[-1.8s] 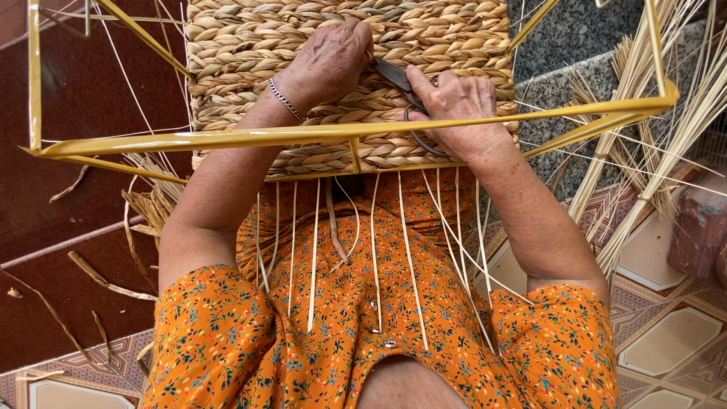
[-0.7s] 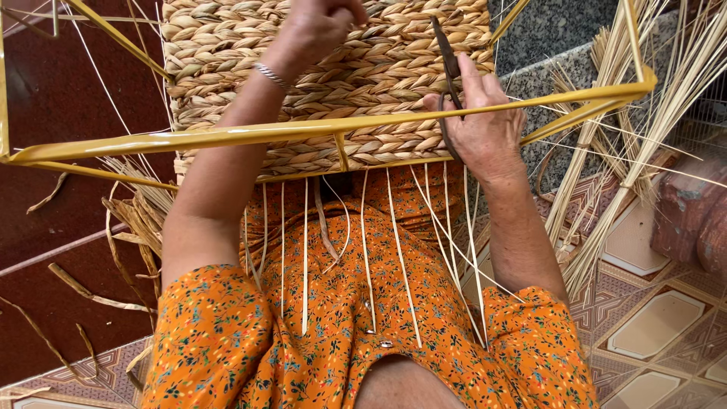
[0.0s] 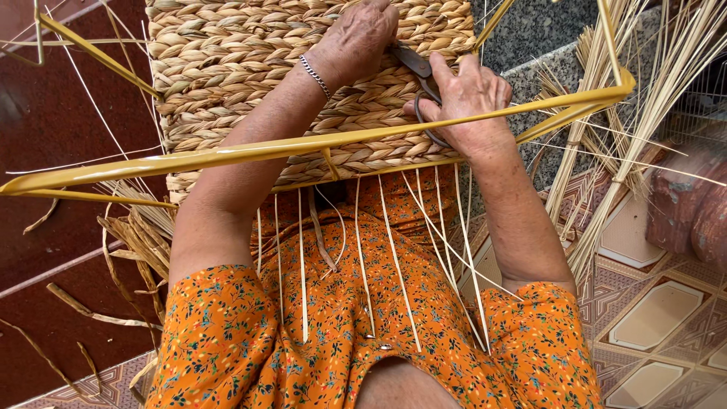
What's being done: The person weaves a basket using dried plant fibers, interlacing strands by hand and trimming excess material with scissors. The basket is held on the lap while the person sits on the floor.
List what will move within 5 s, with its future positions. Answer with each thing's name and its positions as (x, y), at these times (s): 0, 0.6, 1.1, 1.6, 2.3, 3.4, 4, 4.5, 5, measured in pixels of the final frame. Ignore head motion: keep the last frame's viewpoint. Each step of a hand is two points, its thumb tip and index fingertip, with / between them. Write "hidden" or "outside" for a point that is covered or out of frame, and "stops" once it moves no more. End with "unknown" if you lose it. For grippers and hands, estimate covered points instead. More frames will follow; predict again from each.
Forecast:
dark metal scissors: (426, 82) (415, 80) (417, 82) (414, 82) (413, 77) (459, 86) (434, 74) (436, 64) (467, 85)
left hand: (376, 43)/(385, 32) (386, 42)/(396, 20) (383, 44)/(396, 21) (377, 45)/(391, 19) (374, 32)/(386, 11) outside (431, 0)/outside (434, 3)/(426, 0) outside/(365, 23)
right hand: (408, 109)/(436, 59) (409, 101)/(434, 68) (406, 99)/(435, 73) (400, 101)/(431, 68) (394, 93)/(430, 69) (495, 63)/(440, 68) (471, 45)/(411, 51) (471, 40)/(419, 44) (494, 61)/(431, 76)

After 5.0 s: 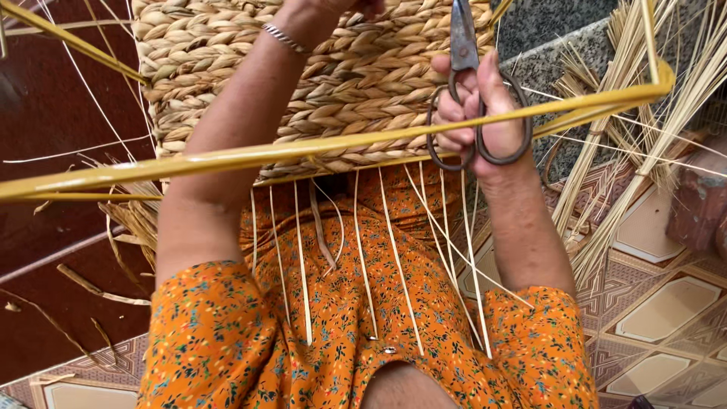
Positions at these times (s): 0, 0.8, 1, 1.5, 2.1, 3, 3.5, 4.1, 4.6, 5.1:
woven basket with yellow metal frame: (318, 74) (304, 109) (298, 110) (287, 117) (282, 122) (269, 119) (254, 134) (271, 129) (255, 144) (260, 132)
dark metal scissors: (469, 82) (425, 194) (395, 186) (362, 170) (306, 158) (276, 151) (267, 154) (300, 158) (290, 152) (280, 147)
left hand: outside/(366, 14) (224, 104)/(219, 105) (205, 126)/(208, 121) (220, 134)/(216, 132) (206, 137)/(206, 130) (207, 168)/(199, 162) (191, 173)/(188, 171) (156, 220)/(153, 217) (167, 220)/(169, 229) (165, 222)/(170, 228)
right hand: (497, 58)/(432, 72) (408, 224)/(406, 161) (380, 215)/(377, 154) (355, 200)/(344, 138) (297, 173)/(298, 143) (283, 154)/(260, 134) (273, 174)/(250, 140) (276, 174)/(278, 147) (278, 173)/(272, 152) (270, 163)/(264, 148)

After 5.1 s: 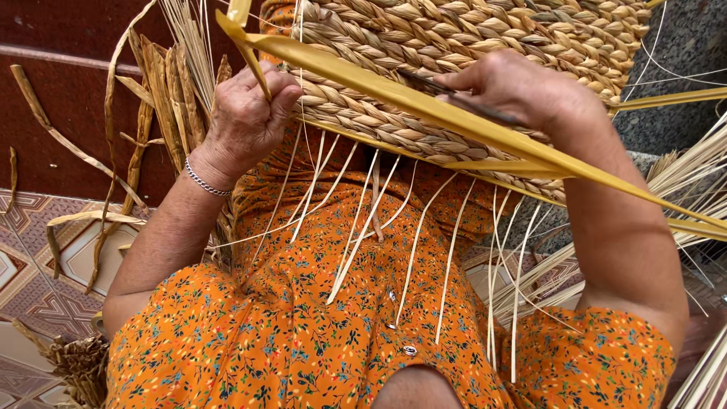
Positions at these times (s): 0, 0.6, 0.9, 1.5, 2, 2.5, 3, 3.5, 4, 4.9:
woven basket with yellow metal frame: (471, 70) (454, 70) (452, 66) (451, 70) (462, 62) (466, 57) (472, 53) (478, 72) (478, 91) (417, 98)
dark metal scissors: (457, 95) (454, 71) (422, 64) (415, 63) (408, 39) (407, 36) (394, 29) (445, 38) (522, 120) (538, 252)
left hand: (302, 87)/(291, 95) (288, 116)/(294, 98) (286, 116)/(291, 95) (296, 117)/(297, 105) (300, 6)/outside (325, 24)/(327, 1) outside unknown
right hand: (440, 103)/(432, 84) (453, 95)/(443, 55) (417, 86)/(415, 38) (425, 76)/(408, 39) (414, 43)/(399, 15) (408, 66)/(395, 6) (389, 54)/outside (428, 63)/(442, 9) (511, 138)/(533, 102) (514, 247)/(550, 228)

